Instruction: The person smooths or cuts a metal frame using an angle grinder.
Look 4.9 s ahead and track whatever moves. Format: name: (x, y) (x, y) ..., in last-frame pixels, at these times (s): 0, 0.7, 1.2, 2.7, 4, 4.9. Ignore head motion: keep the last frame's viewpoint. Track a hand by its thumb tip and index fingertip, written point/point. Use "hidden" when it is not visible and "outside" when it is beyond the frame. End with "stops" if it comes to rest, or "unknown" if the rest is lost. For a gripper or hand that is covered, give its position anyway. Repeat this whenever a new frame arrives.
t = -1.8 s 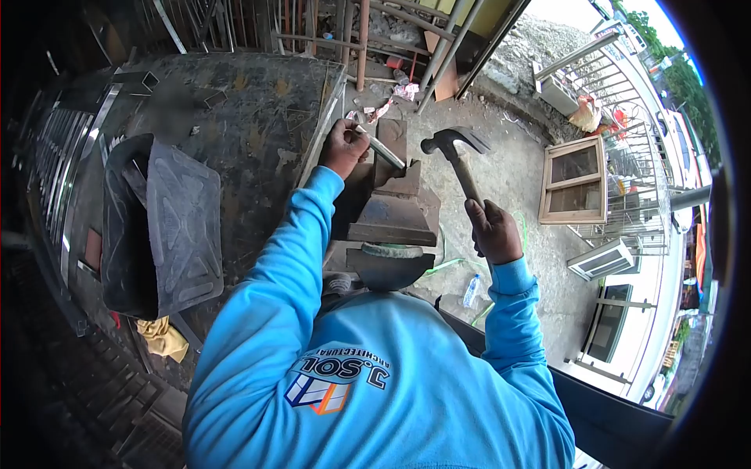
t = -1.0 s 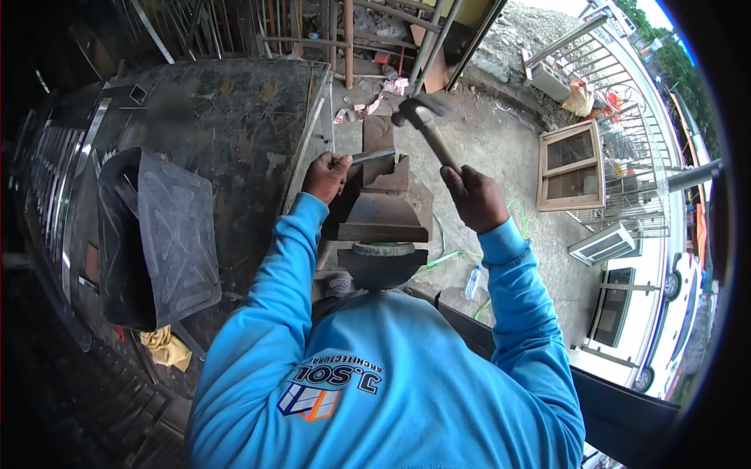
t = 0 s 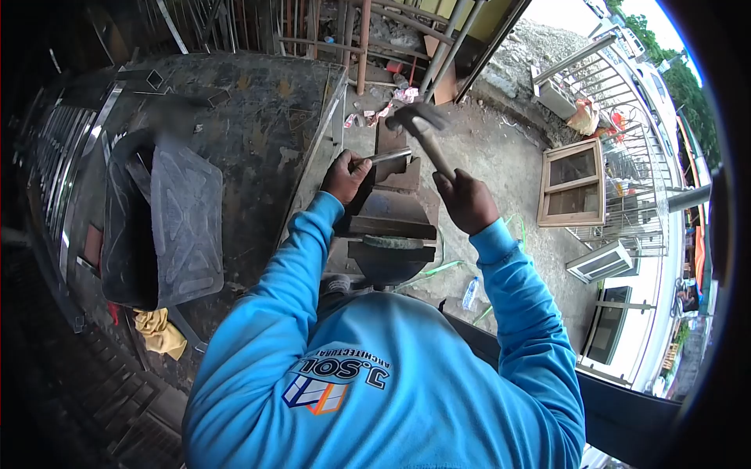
claw hammer: (433, 151) (469, 169) (450, 138) (412, 145) (432, 155) (432, 155)
short shiny metal tube: (386, 157) (366, 156) (380, 158) (327, 207) (302, 259) (246, 277)
left hand: (370, 162)/(362, 166) (379, 146)/(378, 148) (382, 165)/(371, 155) (327, 217)/(327, 191) (277, 316)/(284, 274) (155, 187)/(157, 182)
right hand: (435, 183)/(450, 195) (473, 194)/(476, 221) (449, 166)/(459, 184) (424, 159)/(432, 155) (288, 283)/(299, 246) (240, 280)/(244, 266)

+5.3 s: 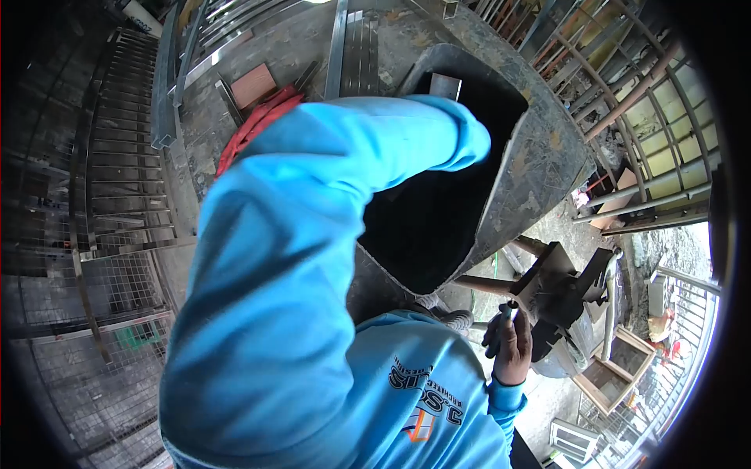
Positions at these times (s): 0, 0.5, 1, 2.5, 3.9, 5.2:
short shiny metal tube: (510, 314) (527, 340) (532, 356) (521, 352) (565, 362) hidden
dark steel rod: hidden hidden hidden hidden (548, 277) (605, 251)
left hand: (457, 161)/(458, 156) (494, 167)/(494, 162) (547, 254)/(542, 248) (539, 273)/(525, 269) (527, 261)/(573, 262) (555, 316)/(569, 320)
right hand: (511, 319)/(502, 310) (525, 348)/(527, 333) (528, 365)/(528, 351) (521, 360)/(519, 347) (551, 371)/(574, 355) (489, 362)/(496, 338)

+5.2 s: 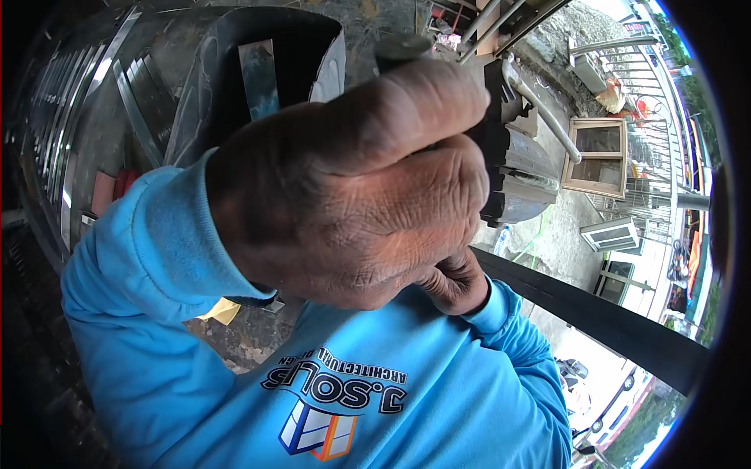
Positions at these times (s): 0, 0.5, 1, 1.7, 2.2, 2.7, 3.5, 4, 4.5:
claw hammer: (537, 106) (537, 106) (537, 106) (537, 106) (537, 106) (537, 106) (537, 106) (537, 106) (524, 95)
short shiny metal tube: hidden hidden (417, 259) (421, 237) (429, 215) (354, 104) (428, 134) (362, 130) (360, 119)
dark steel rod: (402, 53) (403, 93) (402, 129) (409, 132) (433, 116) (402, 180) (351, 108) (364, 108) (364, 108)
left hand: (408, 191)/(427, 185) (405, 205)/(411, 208) (440, 178)/(459, 172) (375, 84)/(442, 74) (436, 291)/(426, 228) (368, 94)/(376, 103) (428, 158)/(430, 149) (367, 141)/(360, 139) (360, 126)/(345, 118)
right hand: (410, 280)/(400, 248) (415, 297)/(397, 264) (425, 283)/(402, 267) (432, 254)/(401, 240) (449, 212)/(413, 205) (418, 228)/(410, 232) (348, 169)/(348, 158) (457, 262)/(434, 241) (528, 97)/(527, 96)

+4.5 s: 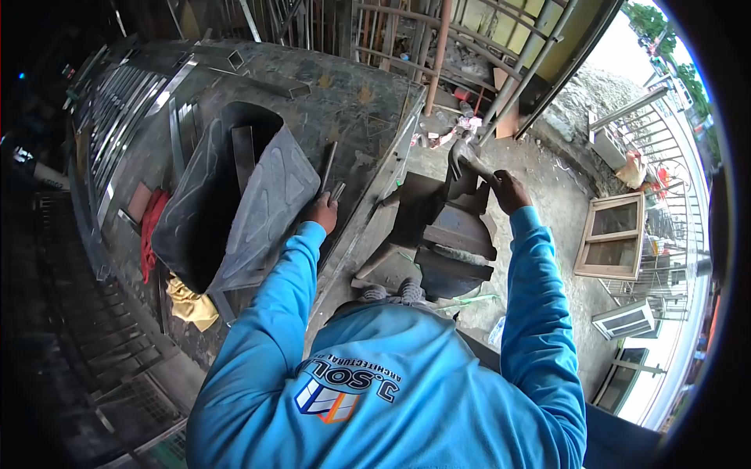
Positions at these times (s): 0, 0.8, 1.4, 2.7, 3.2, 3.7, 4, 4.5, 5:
claw hammer: (485, 174) (510, 171) (490, 174) (505, 160) (498, 168) (504, 171) (493, 163) (479, 167) (481, 168)
short shiny metal tube: (336, 193) (454, 167) (458, 170) (458, 172) (458, 172) (456, 171) (441, 180) (416, 200) (326, 214)
left hand: (332, 199)/(325, 192) (449, 173)/(443, 166) (452, 178)/(445, 175) (451, 179)/(441, 176) (452, 179)/(441, 178) (449, 175)/(439, 184) (433, 188)/(430, 181) (410, 209)/(414, 192) (330, 224)/(313, 216)
right hand: (487, 175)/(493, 175) (513, 182)/(518, 196) (493, 181)/(503, 191) (501, 174)/(511, 185) (499, 180)/(511, 190) (501, 184)/(511, 195) (497, 168)/(508, 171) (487, 175)/(487, 165) (480, 173)/(483, 151)

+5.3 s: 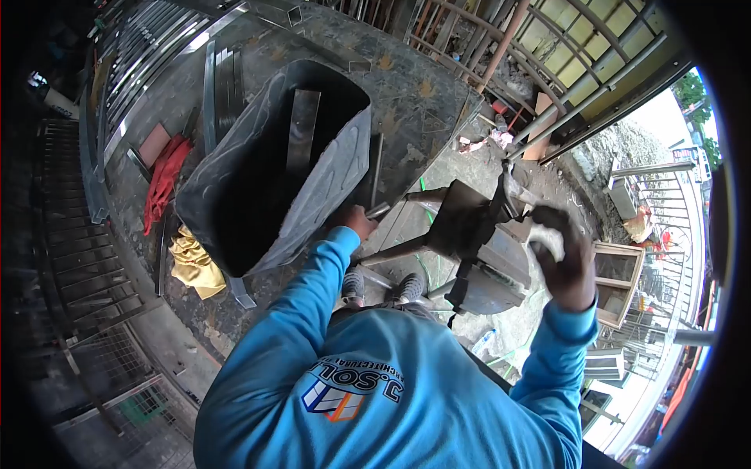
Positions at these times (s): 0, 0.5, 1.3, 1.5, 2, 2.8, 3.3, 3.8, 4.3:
short shiny metal tube: (375, 212) (359, 311) (216, 463) (189, 457) (139, 455) (95, 399) (70, 352) (53, 304) (37, 241)
dark steel rod: (375, 179) (412, 252) (266, 440) (236, 447) (164, 449) (114, 401) (87, 364) (62, 315) (45, 246)
left hand: (371, 219)/(360, 217) (350, 322)/(355, 306) (214, 468)/(204, 459) outside/(139, 463) (143, 461)/(138, 450) (96, 402)/(97, 397) (70, 355)/(73, 354) (52, 307)/(55, 304) (36, 243)/(39, 240)
right hand: (529, 244)/(541, 210) (406, 253)/(383, 251) (296, 461)/(294, 450) outside/(244, 458) (160, 458)/(163, 454) (116, 404)/(117, 401) (81, 364)/(84, 360) (56, 313)/(60, 311) (41, 244)/(44, 243)

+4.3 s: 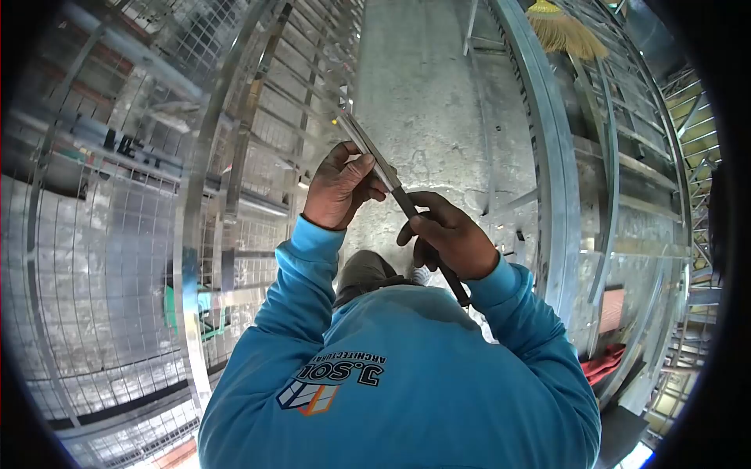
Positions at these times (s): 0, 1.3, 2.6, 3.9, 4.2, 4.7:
short shiny metal tube: (368, 151) outside outside outside outside outside
dark steel rod: (422, 233) outside outside outside outside outside
left hand: (366, 155)/(370, 149) outside outside outside outside outside
right hand: (418, 219)/(406, 203) outside outside outside outside outside

